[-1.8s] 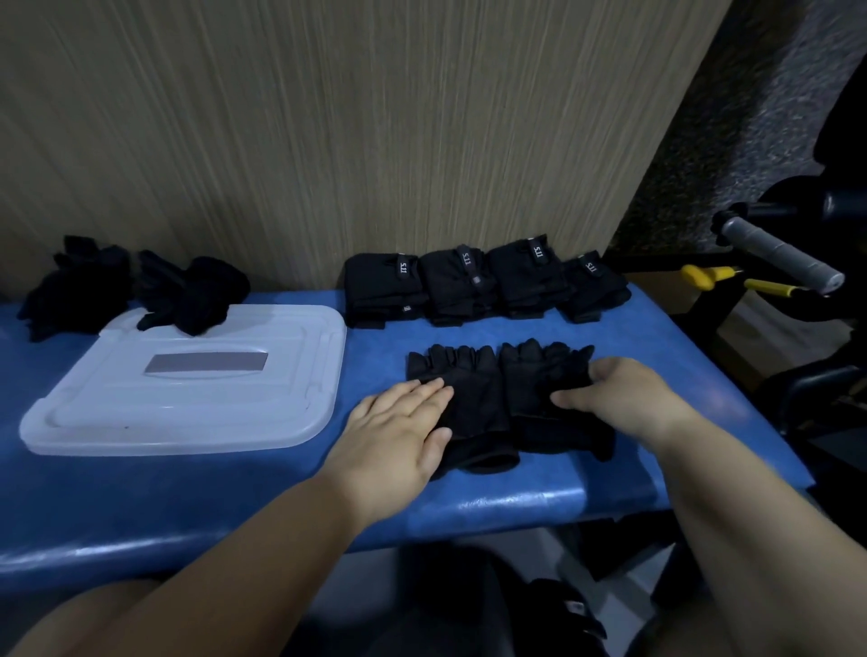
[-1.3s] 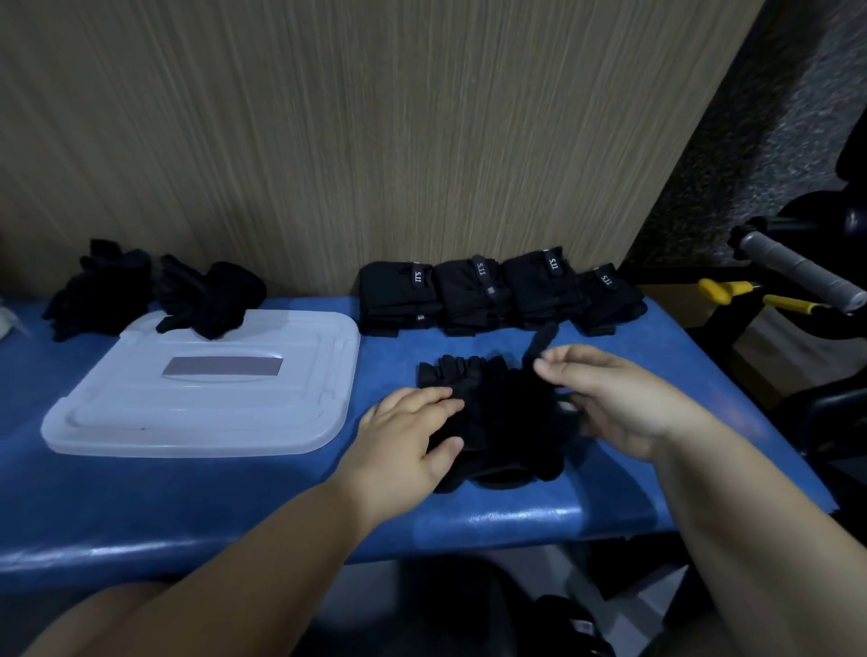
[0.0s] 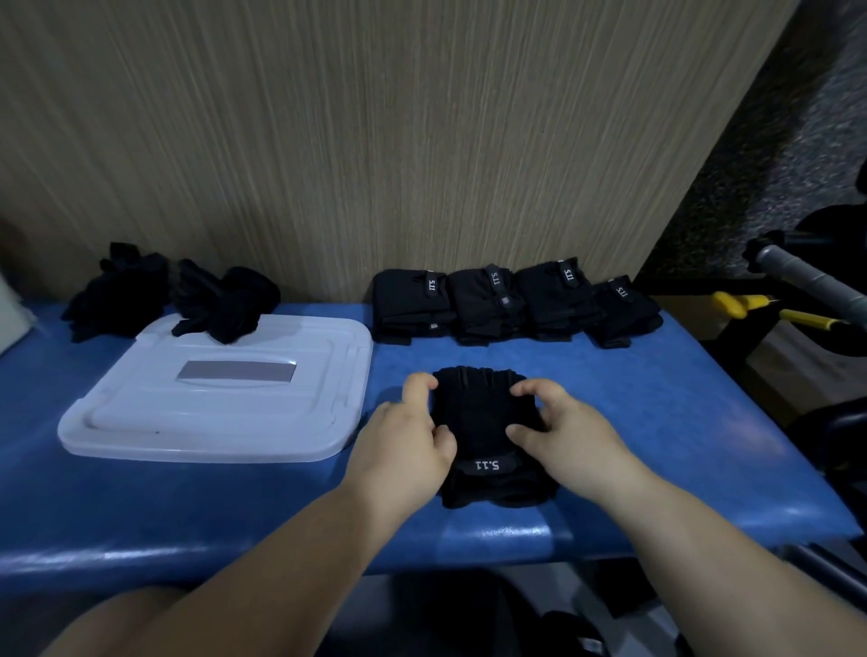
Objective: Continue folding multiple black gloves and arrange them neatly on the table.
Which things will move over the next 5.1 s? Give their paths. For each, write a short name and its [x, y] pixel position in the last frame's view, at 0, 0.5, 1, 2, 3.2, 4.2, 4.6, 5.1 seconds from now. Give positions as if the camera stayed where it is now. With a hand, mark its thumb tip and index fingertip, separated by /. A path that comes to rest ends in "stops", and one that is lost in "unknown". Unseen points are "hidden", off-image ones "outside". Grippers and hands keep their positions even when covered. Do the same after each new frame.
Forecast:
black fingerless glove: [482, 427] [483, 425] [488, 424] [501, 418] [484, 437] [561, 373] [623, 311] [614, 291]
black fingerless glove: [488, 485] [488, 493] [492, 490] [494, 388] [487, 404] [577, 374] [638, 308] [622, 294]
left hand: [443, 416]/[436, 371] [472, 434]/[478, 390] [442, 430]/[442, 380] [469, 422]/[474, 409] [473, 430]/[430, 428] [562, 337]/[540, 312] [609, 288]/[588, 263] [584, 298]/[577, 265]
right hand: [508, 421]/[509, 387] [492, 439]/[485, 395] [543, 430]/[520, 375] [514, 450]/[514, 425] [493, 433]/[517, 374] [577, 361]/[554, 350] [636, 296]/[643, 284] [622, 268]/[637, 273]

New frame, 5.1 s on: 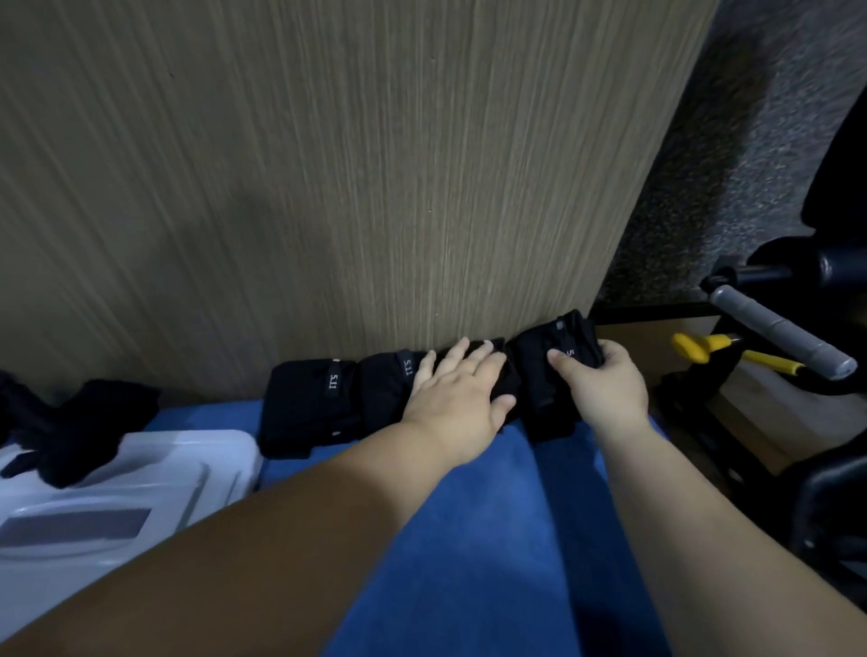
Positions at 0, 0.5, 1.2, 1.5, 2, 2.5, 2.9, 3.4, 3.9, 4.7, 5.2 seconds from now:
black fingerless glove: [555, 358] [545, 378] [553, 366] [569, 358] stops
black fingerless glove: [553, 377] [540, 394] [541, 389] hidden hidden hidden hidden hidden hidden hidden hidden
black fingerless glove: [61, 436] [61, 436] [61, 436] [61, 436] [58, 434] [90, 458] [197, 542] [295, 592] [337, 582] [324, 568] [335, 557]
left hand: [508, 388]/[501, 344] [502, 405]/[502, 360] [474, 392]/[473, 344] [243, 433]/[253, 400] [26, 482]/[23, 451] [48, 479]/[70, 450] [179, 553]/[165, 561] [290, 564]/[253, 580] [333, 583]/[296, 584] [296, 569]/[262, 583] [335, 604]/[288, 621]
right hand: [550, 347]/[570, 348] [553, 357]/[557, 344] [569, 350]/[586, 337] [379, 384]/[375, 377] [73, 457]/[96, 407] [71, 471]/[84, 468] [192, 553]/[223, 531] [284, 623]/[314, 578] [369, 561]/[384, 570] [336, 576]/[358, 528] [417, 547]/[404, 543]

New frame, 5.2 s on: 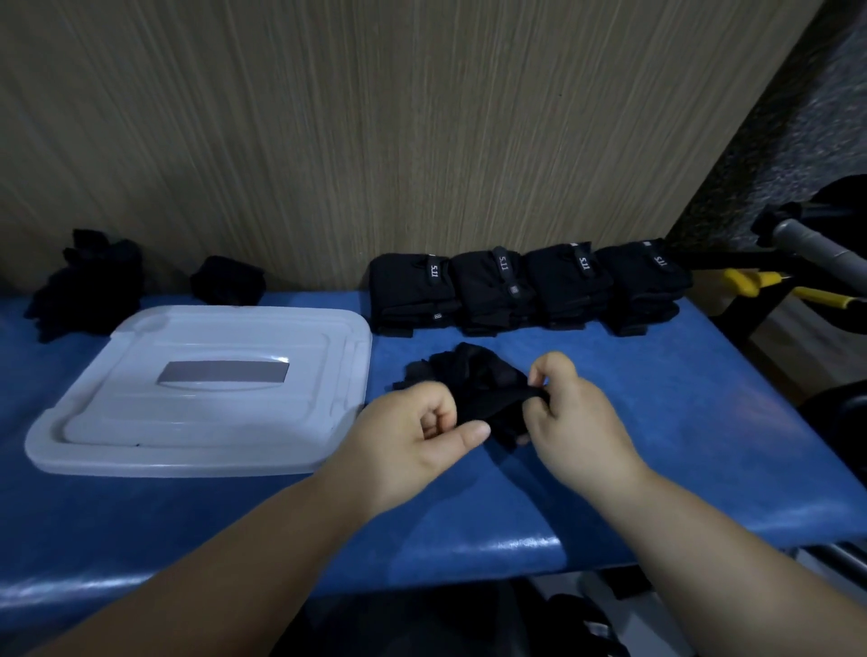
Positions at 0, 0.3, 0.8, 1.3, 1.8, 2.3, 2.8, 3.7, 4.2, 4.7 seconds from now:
black fingerless glove: [477, 393] [492, 388] [471, 413] [483, 429] [478, 430] [490, 431] [608, 415] [639, 405] stops
left hand: [483, 424]/[443, 435] [451, 379]/[458, 416] [452, 399]/[426, 363] [444, 413]/[434, 341] [475, 440]/[480, 384] [473, 440]/[468, 376] [589, 434]/[583, 382] [385, 391]/[374, 360] [203, 357]/[197, 339] [182, 345]/[185, 332]
right hand: [534, 398]/[529, 389] [541, 397]/[527, 370] [487, 383]/[495, 369] [505, 412]/[508, 367] [480, 437]/[485, 377] [505, 403]/[523, 413] [628, 393]/[643, 373] [464, 394]/[467, 394] [275, 337]/[271, 334] [212, 294]/[240, 269]

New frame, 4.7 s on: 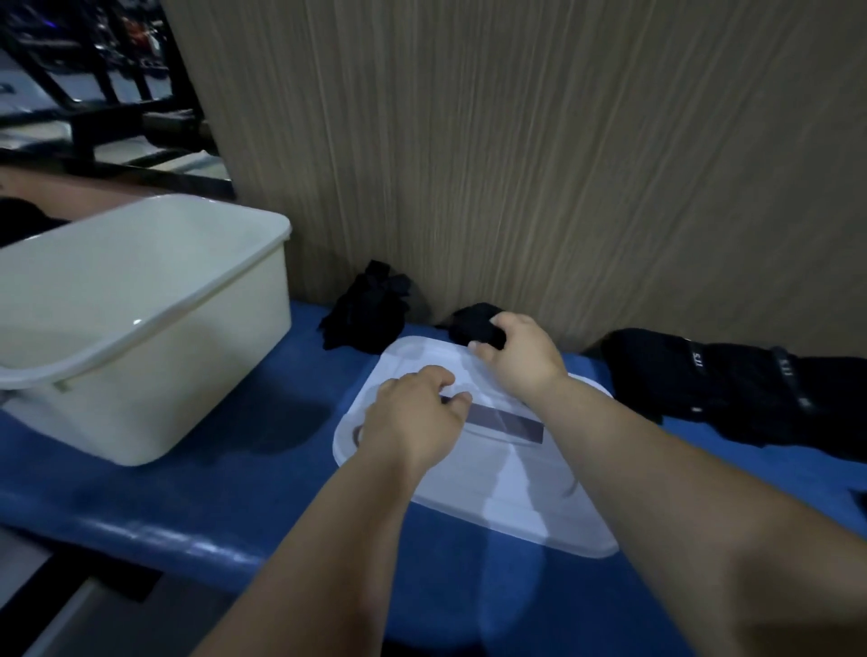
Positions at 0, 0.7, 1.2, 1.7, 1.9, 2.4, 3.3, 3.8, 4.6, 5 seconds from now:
black fingerless glove: [477, 326] [758, 515] [803, 534] [785, 520] [797, 524] [803, 516] [794, 555] [759, 557] [784, 565] [816, 576]
left hand: [462, 386]/[452, 369] [730, 555]/[762, 509] [782, 557]/[777, 557] [734, 500]/[736, 513] [731, 513]/[732, 521] [768, 510]/[726, 522] [748, 504]/[731, 442] [770, 563]/[755, 492] [776, 561]/[751, 488] [809, 585]/[858, 553]
right hand: [471, 337]/[490, 316] [782, 564]/[802, 562] [817, 567]/outside [801, 548]/[849, 566] [847, 546]/outside [849, 527]/outside [822, 552]/[828, 499] [778, 579]/[760, 499] outside outside

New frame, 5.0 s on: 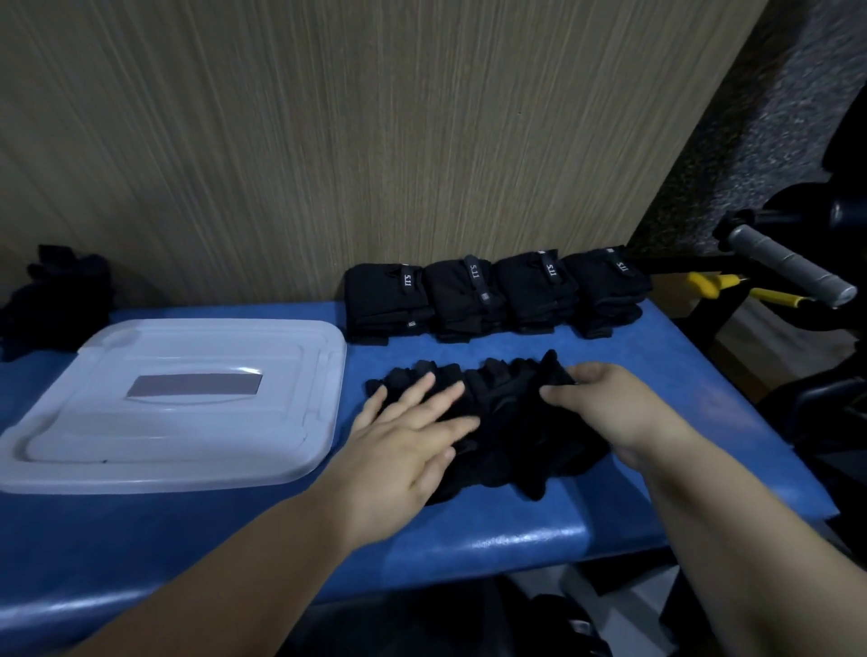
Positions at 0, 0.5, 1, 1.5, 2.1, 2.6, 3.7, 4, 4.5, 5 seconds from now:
black fingerless glove: [546, 423] [491, 416] [458, 414] [463, 404] [439, 415] [436, 414] [443, 418] [446, 418] [444, 425] [452, 422]
black fingerless glove: [458, 431] [438, 440] [439, 479] [439, 480] [450, 482] [452, 483] [456, 483] stops
left hand: [450, 439]/[485, 403] [423, 409]/[451, 407] [432, 399]/[407, 381] [428, 411]/[441, 371] [411, 427]/[400, 367] [420, 434]/[389, 373] [427, 433]/[430, 379] [429, 434]/[428, 378] [431, 432]/[439, 381] [413, 430]/[424, 384]
right hand: [538, 393]/[536, 389] [535, 338]/[495, 351] [469, 409]/[485, 388] [475, 390]/[475, 373] [456, 396]/[455, 381] [457, 392]/[458, 373] [454, 397]/[444, 386] [452, 392]/[445, 395] [447, 410]/[432, 365] [491, 412]/[484, 355]

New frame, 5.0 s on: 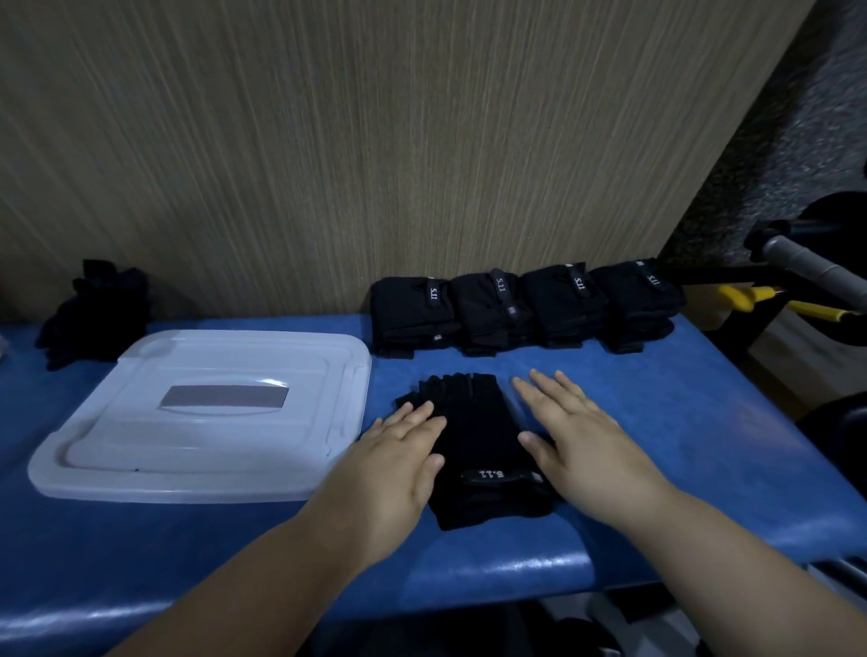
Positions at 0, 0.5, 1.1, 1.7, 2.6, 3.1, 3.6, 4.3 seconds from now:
black fingerless glove: [481, 439] [474, 436] [483, 429] [488, 436] [470, 450] [465, 452] [449, 298] [414, 287]
black fingerless glove: [488, 508] [487, 500] [483, 391] [488, 436] [471, 457] [466, 482] [449, 306] [413, 297]
left hand: [442, 447]/[453, 400] [433, 495]/[471, 444] [447, 422]/[447, 401] [467, 431]/[466, 379] [423, 430]/[412, 380] [462, 441]/[409, 380] [425, 290]/[388, 254] [392, 281]/[400, 253]
right hand: [520, 429]/[513, 370] [528, 469]/[494, 436] [505, 439]/[508, 441] [515, 417]/[533, 422] [498, 425]/[512, 408] [488, 446]/[516, 460] [471, 293]/[487, 276] [427, 281]/[421, 248]

